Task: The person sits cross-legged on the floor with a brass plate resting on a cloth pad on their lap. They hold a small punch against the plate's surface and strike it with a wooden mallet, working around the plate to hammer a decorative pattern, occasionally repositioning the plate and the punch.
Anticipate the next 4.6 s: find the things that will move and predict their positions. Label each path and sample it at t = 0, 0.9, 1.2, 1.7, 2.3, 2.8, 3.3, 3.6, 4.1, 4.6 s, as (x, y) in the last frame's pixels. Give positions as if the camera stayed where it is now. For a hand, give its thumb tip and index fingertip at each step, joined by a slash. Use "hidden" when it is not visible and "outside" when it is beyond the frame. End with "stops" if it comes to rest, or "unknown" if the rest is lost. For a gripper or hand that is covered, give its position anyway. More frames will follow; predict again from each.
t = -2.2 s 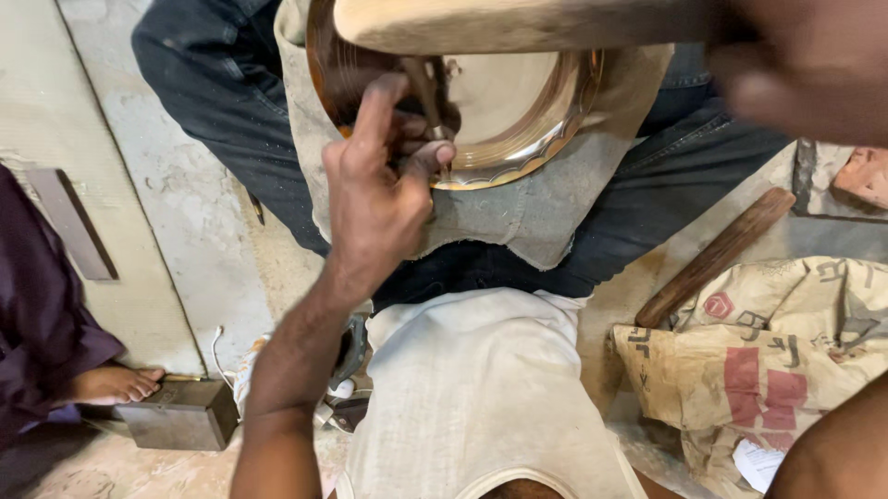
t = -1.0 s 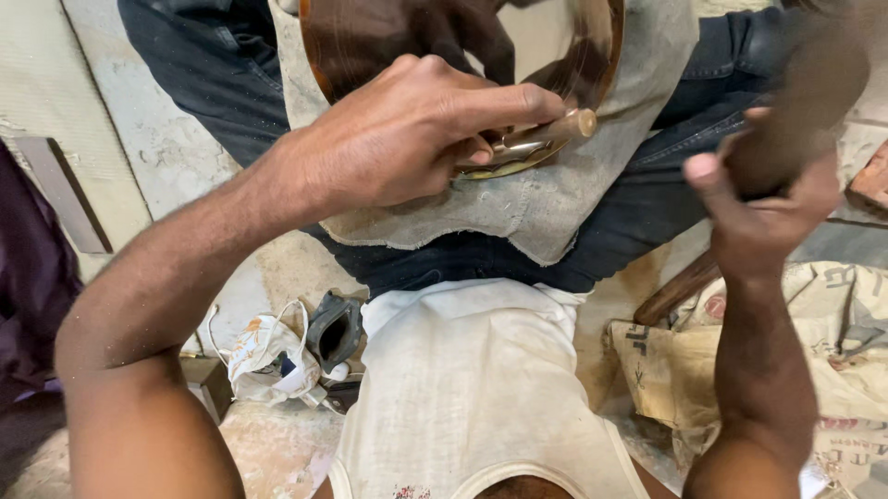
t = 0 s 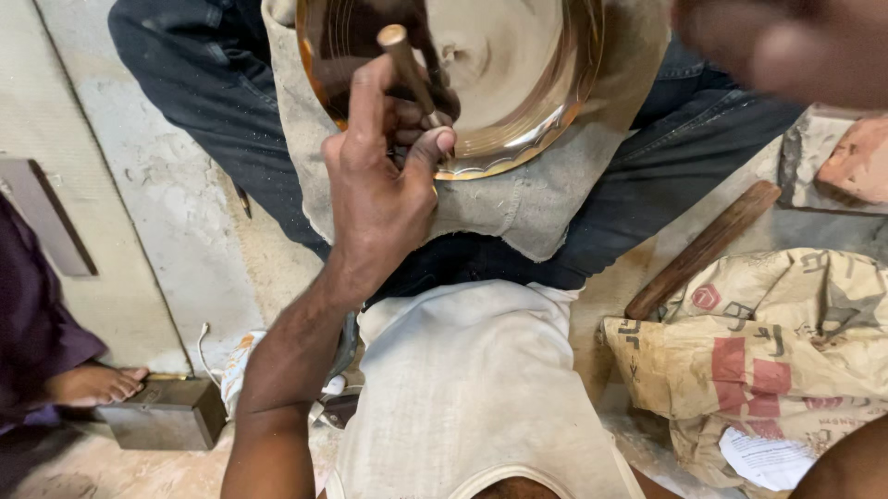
small metal punch: (418, 83) (549, 125) (549, 128) (466, 75) (434, 80) (512, 102) (566, 127) (562, 138) (470, 80) (457, 76)
wooden paddle mallet: (633, 90) (654, 151) (799, 129) (634, 20) (641, 47) (647, 67) (680, 126) (718, 115) (659, 15) hidden
left hand: (451, 125)/(417, 61) (496, 148)/(567, 112) (496, 148)/(560, 106) (453, 124)/(461, 47) (457, 119)/(432, 65) (471, 125)/(524, 75) (508, 148)/(571, 120) (510, 150)/(567, 119) (457, 115)/(467, 48) (468, 121)/(448, 56)
right hand: (721, 65)/(712, 1) (610, 207)/(665, 176) (694, 145)/(751, 110) (732, 76)/(737, 13) (728, 10)/outside (682, 132)/(723, 91) (641, 158)/(689, 139) (687, 143)/(736, 114) (772, 63)/outside (752, 22)/outside

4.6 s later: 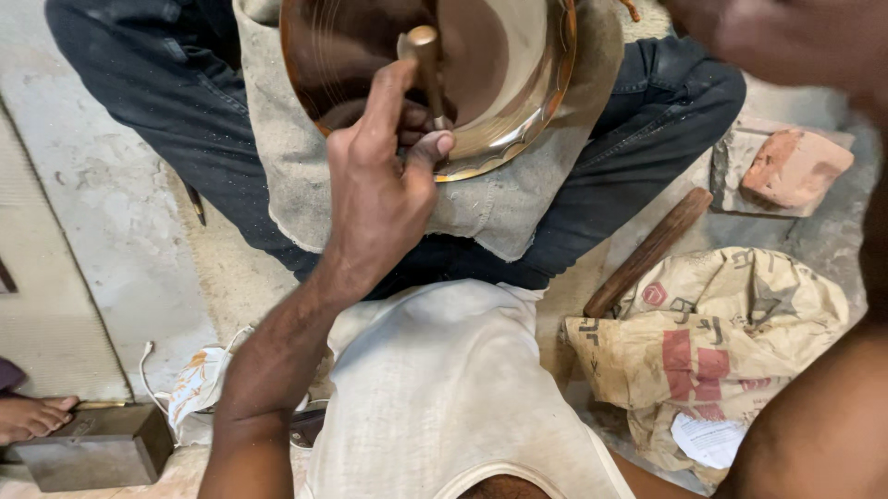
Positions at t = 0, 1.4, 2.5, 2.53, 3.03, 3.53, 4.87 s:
small metal punch: (433, 86) (540, 154) (434, 87) (440, 85) (526, 125) (553, 155) (455, 80)
wooden paddle mallet: hidden (649, 148) hidden hidden (634, 104) (715, 137) hidden
left hand: (443, 128)/(425, 66) (484, 155)/(537, 139) (449, 129)/(437, 71) (451, 130)/(442, 73) (475, 144)/(524, 99) (492, 159)/(548, 141) (464, 128)/(457, 69)
right hand: (688, 50)/(687, 7) (652, 145)/(701, 120) (688, 56)/(680, 21) (689, 61)/(682, 24) (666, 129)/(695, 98) (658, 147)/(706, 128) (710, 74)/(715, 24)

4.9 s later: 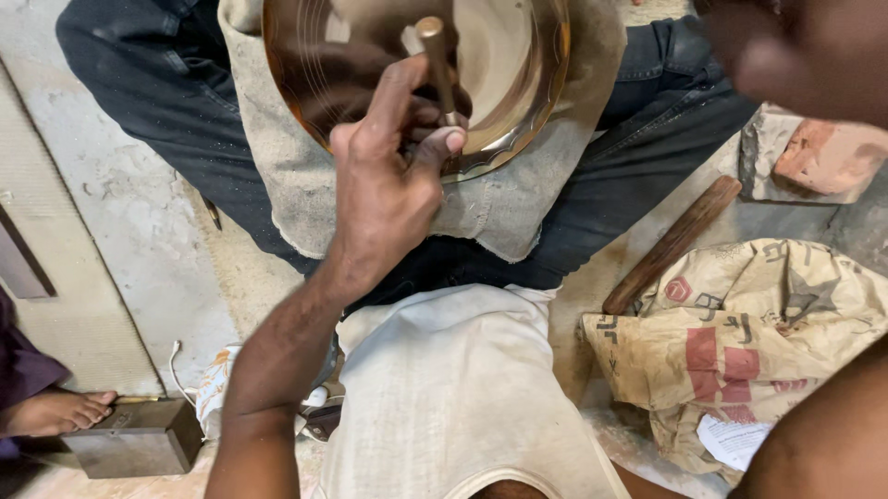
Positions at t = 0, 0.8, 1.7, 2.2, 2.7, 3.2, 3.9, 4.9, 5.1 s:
small metal punch: (441, 78) (562, 149) (457, 82) (452, 74) (547, 130) (571, 155) (478, 76) (436, 87) (276, 346)
wooden paddle mallet: hidden (740, 94) (622, 4) (653, 65) (681, 120) (834, 177) outside (731, 25) (579, 197)
left hand: (454, 127)/(442, 66) (500, 152)/(565, 130) (456, 123)/(455, 66) (451, 126)/(451, 66) (500, 150)/(546, 110) (515, 159)/(567, 134) (469, 120)/(474, 58) (468, 159)/(465, 103) (387, 408)/(415, 405)
right hand: (727, 53)/outside (708, 149)/(762, 125) (761, 24)/outside (733, 38)/outside (704, 148)/(725, 115) (759, 153)/(839, 128) (751, 46)/(763, 18) (705, 128)/(754, 86) (604, 180)/(622, 158)

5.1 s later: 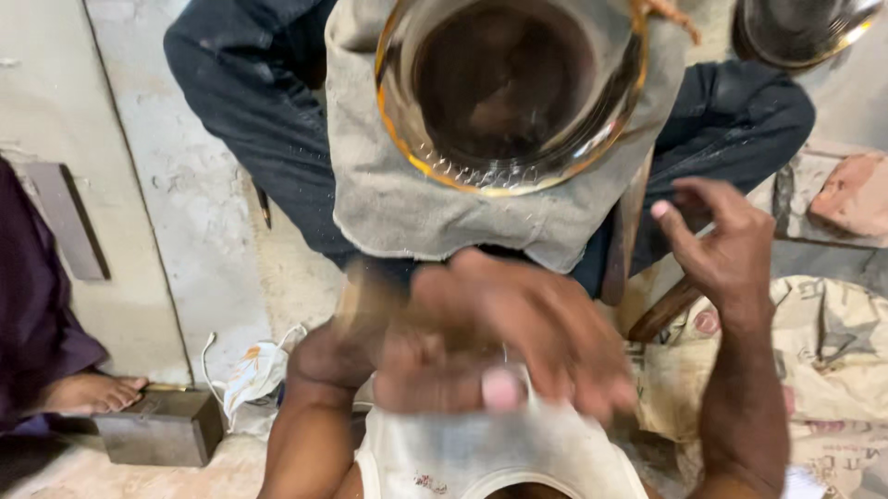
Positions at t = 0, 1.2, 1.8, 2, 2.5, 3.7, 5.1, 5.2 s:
small metal punch: (402, 319) hidden (496, 98) (510, 89) (521, 139) (436, 114) (568, 151) (567, 145)
wooden paddle mallet: (627, 222) (627, 222) (708, 148) (757, 173) (694, 165) (677, 69) (676, 199) (665, 186)
left hand: (500, 383)/(529, 381) (504, 493)/(503, 463) (480, 141)/(490, 115) (495, 132)/(513, 97) (501, 152)/(555, 120) (472, 139)/(439, 89) (504, 166)/(589, 143) (523, 163)/(599, 126)
right hand: (654, 207)/(673, 187) (609, 164)/(612, 184) (631, 200)/(679, 153) (649, 224)/(714, 176) (635, 239)/(676, 222) (713, 138)/(707, 114) (631, 245)/(668, 221) (649, 227)/(687, 198)

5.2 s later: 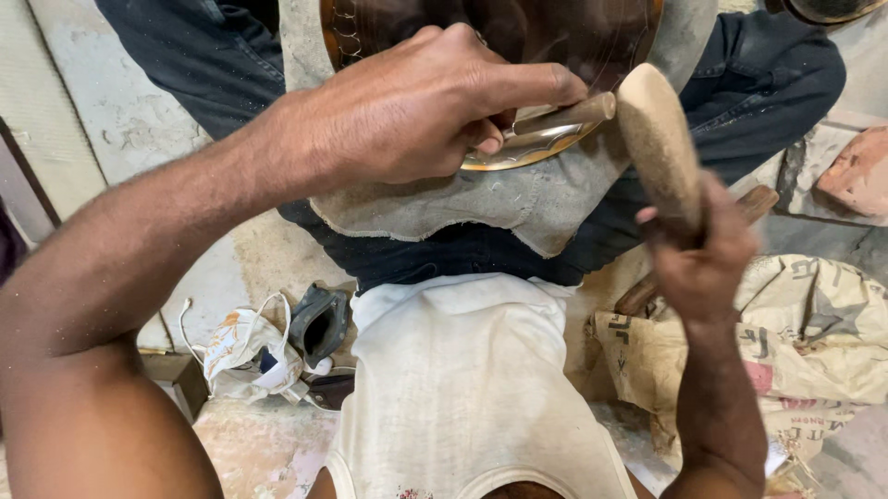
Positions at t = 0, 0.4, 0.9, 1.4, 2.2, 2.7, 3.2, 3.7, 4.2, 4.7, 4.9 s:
small metal punch: (559, 121) (553, 100) (414, 77) (490, 63) (565, 146) (575, 123) (439, 72) (510, 63) (576, 149) (578, 108) (551, 84)
wooden paddle mallet: (663, 159) (790, 121) (804, 81) (819, 34) (649, 177) (711, 116) (776, 83) (863, 38) (764, 161) (870, 110) (851, 82)
left hand: (509, 138)/(597, 101) (489, 121)/(572, 68) (456, 107)/(394, 44) (470, 108)/(484, 26) (501, 147)/(584, 117) (514, 129)/(595, 82) (470, 108)/(423, 49) (487, 117)/(501, 37) (509, 150)/(594, 124) (526, 130)/(598, 70) (503, 114)/(556, 44)
right hand: (642, 205)/(685, 176) (696, 151)/(729, 104) (727, 86)/(753, 26) (737, 111)/(767, 42) (631, 219)/(669, 191) (712, 159)/(748, 120) (737, 78)/(762, 14) (734, 113)/(774, 55) (663, 195)/(709, 170) (766, 130)/(806, 99) (767, 125)/(788, 100)

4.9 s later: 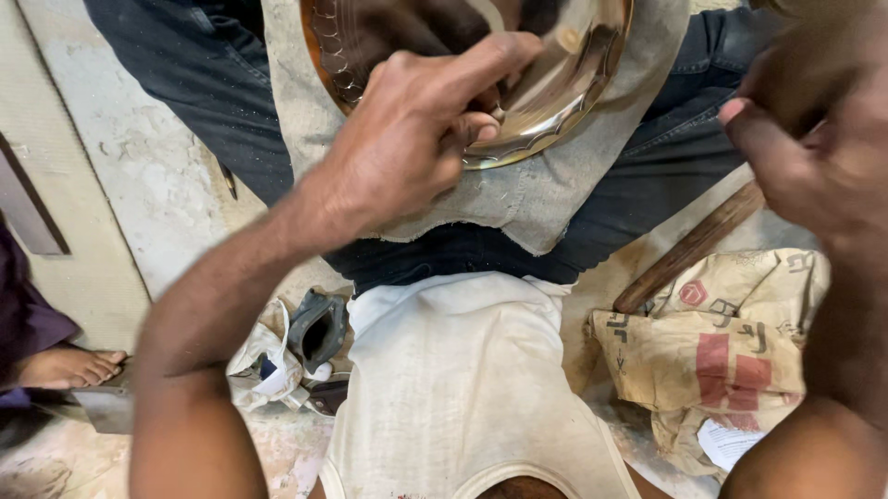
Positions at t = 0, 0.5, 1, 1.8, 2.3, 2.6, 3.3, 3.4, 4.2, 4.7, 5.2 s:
small metal punch: (529, 80) (435, 68) (531, 75) (550, 95) (455, 66) (439, 74) (572, 108) (568, 117) (587, 129) (467, 70) (483, 61)
wooden paddle mallet: (812, 67) (775, 60) (737, 53) (796, 84) (786, 34) (784, 61) (781, 118) (678, 127) (830, 141) outside hidden
left hand: (484, 112)/(530, 41) (471, 109)/(428, 53) (494, 120)/(531, 48) (510, 118)/(557, 61) (481, 109)/(460, 50) (476, 108)/(437, 61) (514, 133)/(574, 85) (521, 145)/(586, 103) (534, 137)/(594, 114) (487, 104)/(463, 43) (485, 104)/(485, 40)
right hand: (749, 117)/(768, 91) (712, 62)/(720, 18) (729, 113)/(766, 51) (716, 130)/(769, 100) (727, 85)/(738, 47) (712, 79)/(724, 35) (712, 158)/(756, 136) (695, 171)/(735, 149) (743, 136)/(798, 100) (752, 55)/(752, 37) (769, 53)/(772, 2)

